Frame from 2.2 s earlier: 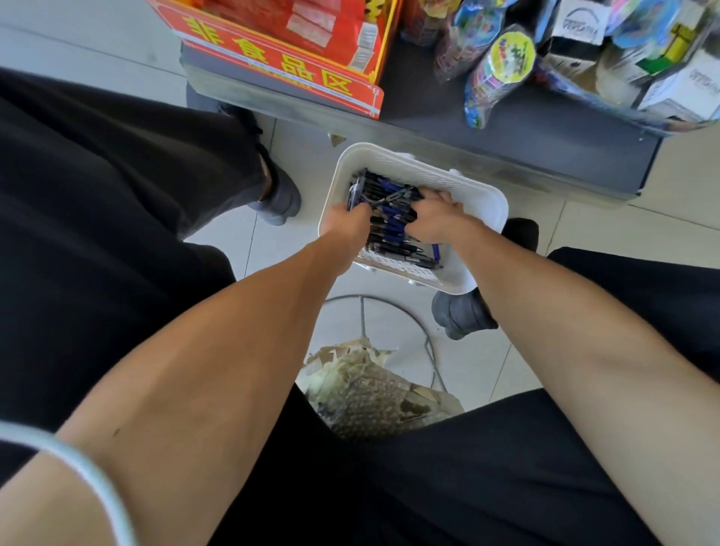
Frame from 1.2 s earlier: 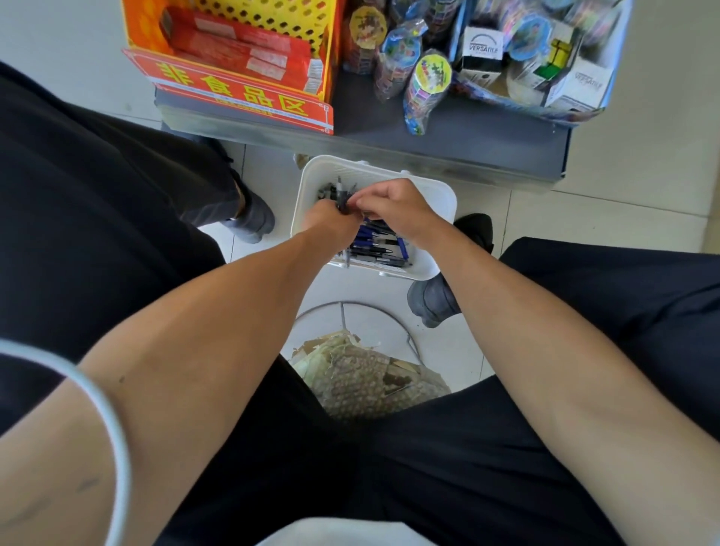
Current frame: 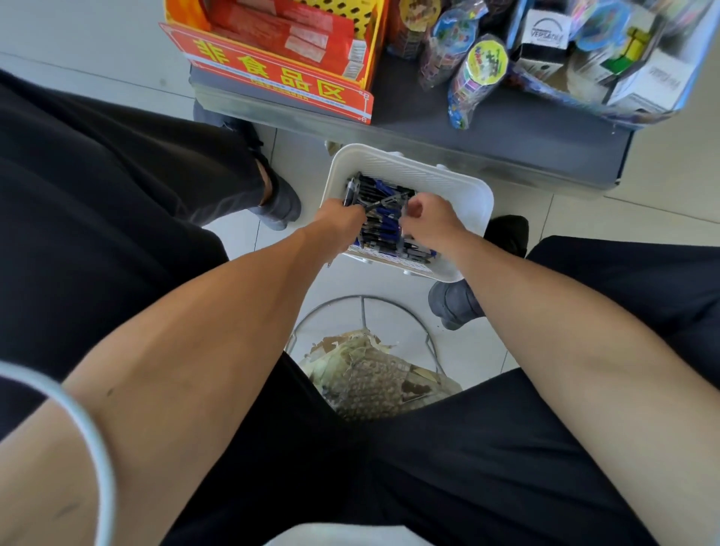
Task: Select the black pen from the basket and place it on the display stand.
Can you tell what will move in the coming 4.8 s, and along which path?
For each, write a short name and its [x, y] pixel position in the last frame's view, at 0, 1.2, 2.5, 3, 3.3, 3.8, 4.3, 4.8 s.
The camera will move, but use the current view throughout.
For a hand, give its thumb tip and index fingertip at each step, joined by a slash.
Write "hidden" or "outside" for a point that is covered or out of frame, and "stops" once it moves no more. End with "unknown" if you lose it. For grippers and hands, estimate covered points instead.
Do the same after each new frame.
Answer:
bunch of black pens: [350, 197] [341, 215] [355, 212] [346, 220] [342, 220] [345, 229] [363, 220] [351, 222]
left hand: [359, 216]/[357, 223] [350, 206]/[352, 206] [368, 202]/[374, 206] [357, 217]/[358, 219] [354, 219]/[354, 220] [358, 227]/[356, 230] [379, 206]/[376, 218] [362, 218]/[363, 221]
right hand: [402, 222]/[402, 217] [395, 253]/[382, 245] [414, 238]/[410, 251] [414, 256]/[409, 261] [411, 256]/[409, 264] [414, 254]/[416, 262] [414, 244]/[414, 249] [423, 245]/[427, 246]

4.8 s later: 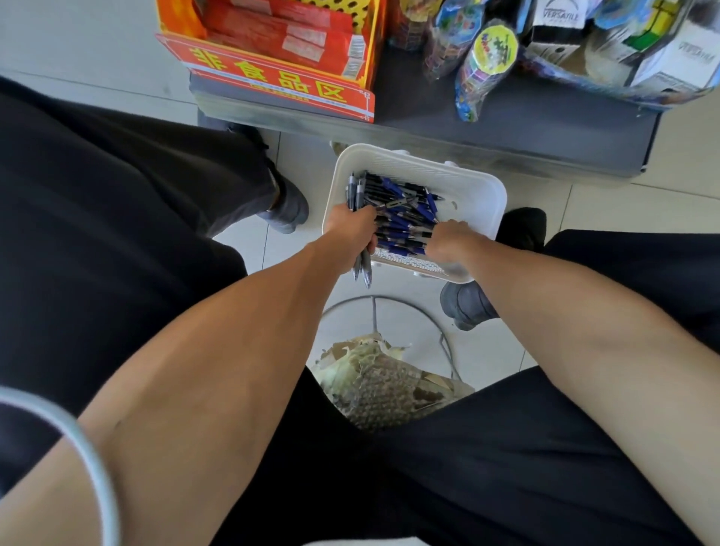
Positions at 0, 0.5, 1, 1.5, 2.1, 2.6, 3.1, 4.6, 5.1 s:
bunch of black pens: [358, 225] [353, 231] [354, 228] [348, 232] [339, 240] [331, 236] [344, 230] [330, 232] [337, 220]
black pen with grey grip: hidden hidden hidden hidden hidden [381, 218] [364, 208] hidden hidden
black pen with grey grip: hidden hidden hidden hidden hidden hidden hidden [375, 218] [360, 219]
left hand: [368, 220]/[369, 224] [364, 223]/[363, 224] [390, 207]/[368, 221] [369, 223]/[367, 227] [360, 232]/[358, 234] [349, 226]/[348, 229] [377, 208]/[360, 219] [357, 221]/[351, 223] [364, 209]/[356, 212]
right hand: [434, 244]/[438, 244] [428, 253]/[430, 261] [394, 252]/[390, 236] [405, 226]/[396, 217] [385, 248]/[374, 247] [384, 254]/[382, 243] [379, 246]/[372, 231] [383, 245]/[382, 236] [375, 228]/[367, 224]

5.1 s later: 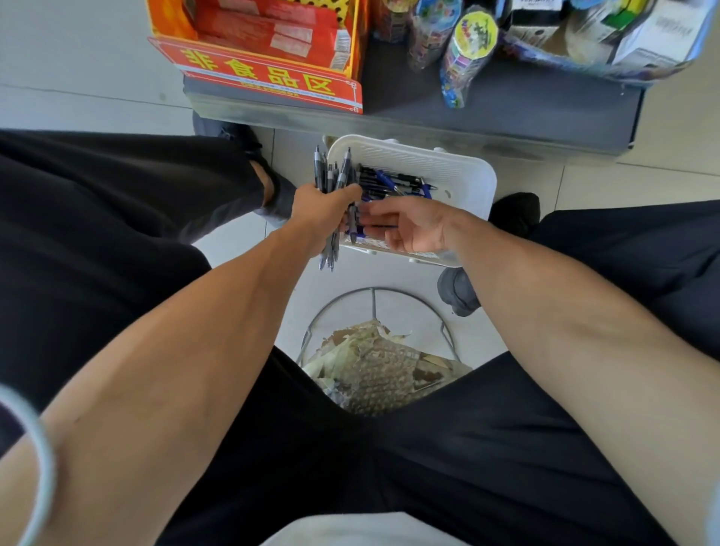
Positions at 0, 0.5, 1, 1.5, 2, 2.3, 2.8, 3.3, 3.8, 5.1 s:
bunch of black pens: [331, 209] [323, 212] [329, 215] [352, 210] [340, 210] [331, 209] [329, 209] [327, 211] [342, 215] [336, 213]
black pen with grey grip: hidden hidden hidden [378, 199] [359, 217] hidden hidden hidden hidden hidden
left hand: [357, 197]/[349, 200] [344, 205]/[339, 209] [349, 207]/[347, 209] [376, 195]/[369, 201] [369, 197]/[357, 205] [355, 203]/[345, 207] [352, 207]/[345, 209] [350, 209]/[345, 209] [362, 209]/[355, 210] [356, 207]/[354, 212]
right hand: [368, 216]/[361, 212] [370, 233]/[347, 213] [369, 209]/[356, 197] [377, 203]/[383, 186] [367, 215]/[365, 201] [377, 240]/[379, 220] [391, 224]/[390, 206] [392, 224]/[399, 222] [388, 238]/[383, 219] [390, 217]/[390, 207]

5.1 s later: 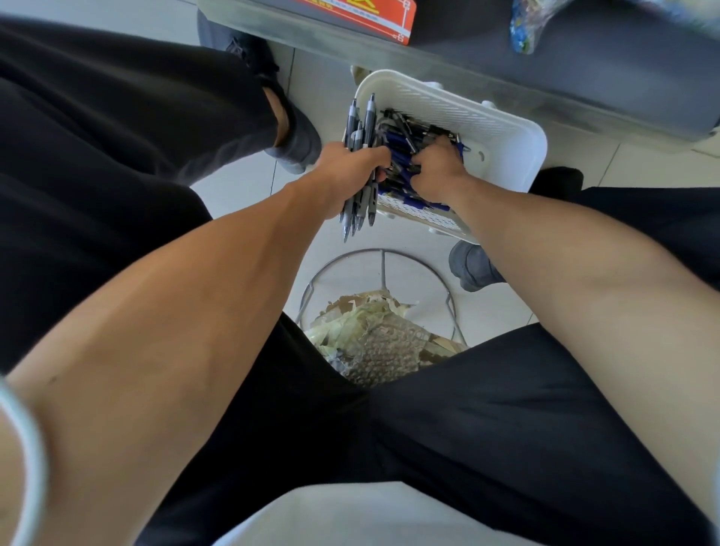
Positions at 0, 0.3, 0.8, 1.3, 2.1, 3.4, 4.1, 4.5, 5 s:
bunch of black pens: [360, 168] [362, 169] [373, 167] [360, 165] [362, 174] [386, 173] [423, 165] [470, 154] hidden
black pen with grey grip: hidden [408, 169] [398, 192] hidden hidden hidden hidden hidden hidden
left hand: [384, 164]/[380, 170] [384, 168]/[378, 168] [398, 163]/[386, 160] [386, 167]/[383, 169] [387, 176]/[382, 175] [415, 170]/[400, 167] [474, 163]/[443, 160] [556, 140]/[484, 142] unknown
right hand: [415, 177]/[415, 164] [414, 194]/[414, 172] [411, 208]/[404, 190] [431, 160]/[432, 140] [433, 175]/[432, 176] [440, 190]/[437, 193] [517, 160]/[503, 168] [567, 152]/[538, 176] unknown

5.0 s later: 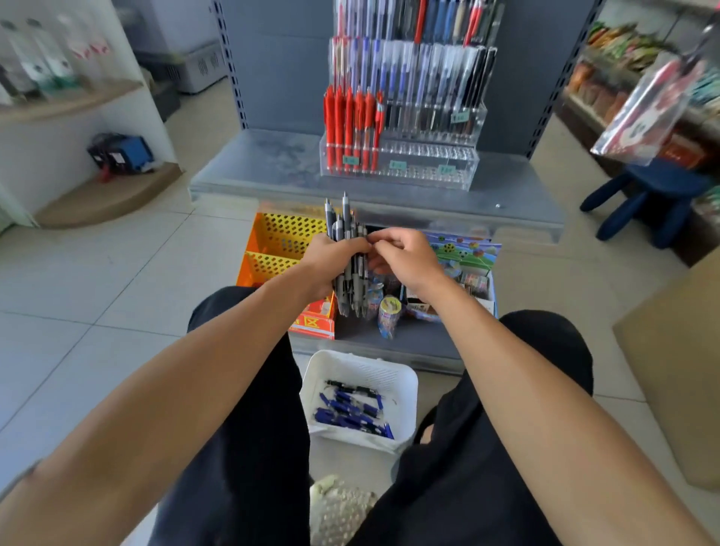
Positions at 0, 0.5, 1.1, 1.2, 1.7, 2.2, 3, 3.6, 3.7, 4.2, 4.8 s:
bunch of black pens: [349, 259] [342, 199] [342, 181] [343, 181] [342, 181] [342, 181] [338, 180] [340, 180] [340, 180] [355, 186] [366, 191]
black pen with grey grip: hidden hidden [410, 89] [406, 92] [387, 121] [386, 109] stops
black pen with grey grip: hidden hidden hidden hidden hidden hidden [399, 90] [387, 122] [386, 125] [385, 114] [385, 114]
black pen with grey grip: hidden hidden hidden hidden hidden hidden hidden hidden hidden [355, 158] [367, 148]
left hand: [373, 249]/[366, 254] [357, 182]/[358, 185] [358, 159]/[357, 162] [358, 160]/[356, 163] [359, 159]/[358, 162] [356, 156]/[358, 160] [356, 153]/[354, 160] [358, 154]/[354, 160] [359, 155]/[355, 160] [379, 168]/[373, 170] [394, 178]/[386, 185]
right hand: [378, 243]/[366, 239] [358, 197]/[352, 180] [409, 95]/[413, 91] [406, 98]/[408, 95] [383, 124]/[383, 122] [357, 169]/[362, 166] [396, 101]/[405, 93] [384, 131]/[388, 125] [382, 137]/[386, 131] [358, 143]/[366, 150] [362, 143]/[363, 141]

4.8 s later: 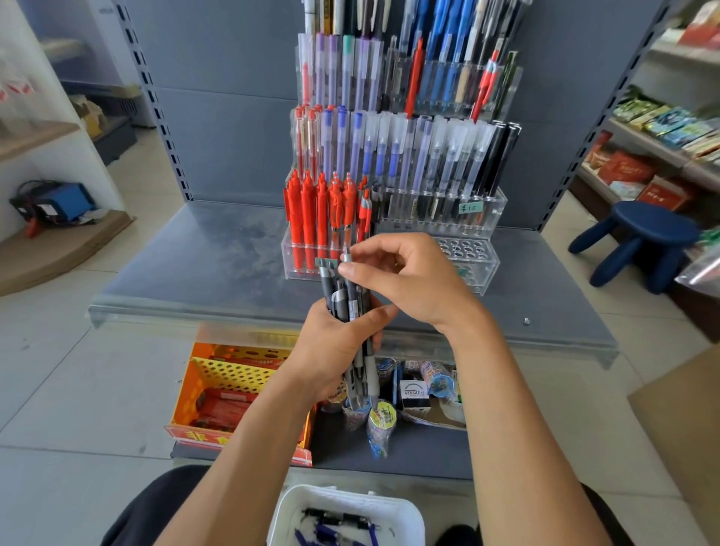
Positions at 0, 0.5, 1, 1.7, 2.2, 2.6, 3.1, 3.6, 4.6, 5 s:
bunch of black pens: [351, 329] [358, 345] [360, 344] [359, 347] [352, 339] [336, 327] stops
black pen with grey grip: [352, 295] [391, 223] [388, 198] [376, 218] [371, 220] stops
black pen with grey grip: hidden hidden hidden hidden hidden [346, 305] [346, 282] [342, 272] [397, 192] [389, 205]
left hand: [391, 310]/[380, 318] [394, 326]/[386, 331] [396, 324]/[388, 329] [398, 324]/[387, 331] [392, 312]/[382, 322] [380, 307]/[372, 290] [385, 291]/[356, 307] [373, 283]/[365, 295] [358, 281]/[350, 301] [358, 281]/[350, 301]
right hand: [343, 265]/[344, 259] [416, 178]/[413, 173] [404, 170]/[413, 159] [386, 185]/[397, 170] [363, 226]/[378, 214] [339, 297]/[350, 301] [349, 267]/[354, 274] [349, 253]/[355, 239] [395, 191]/[407, 177] [388, 215]/[388, 204]

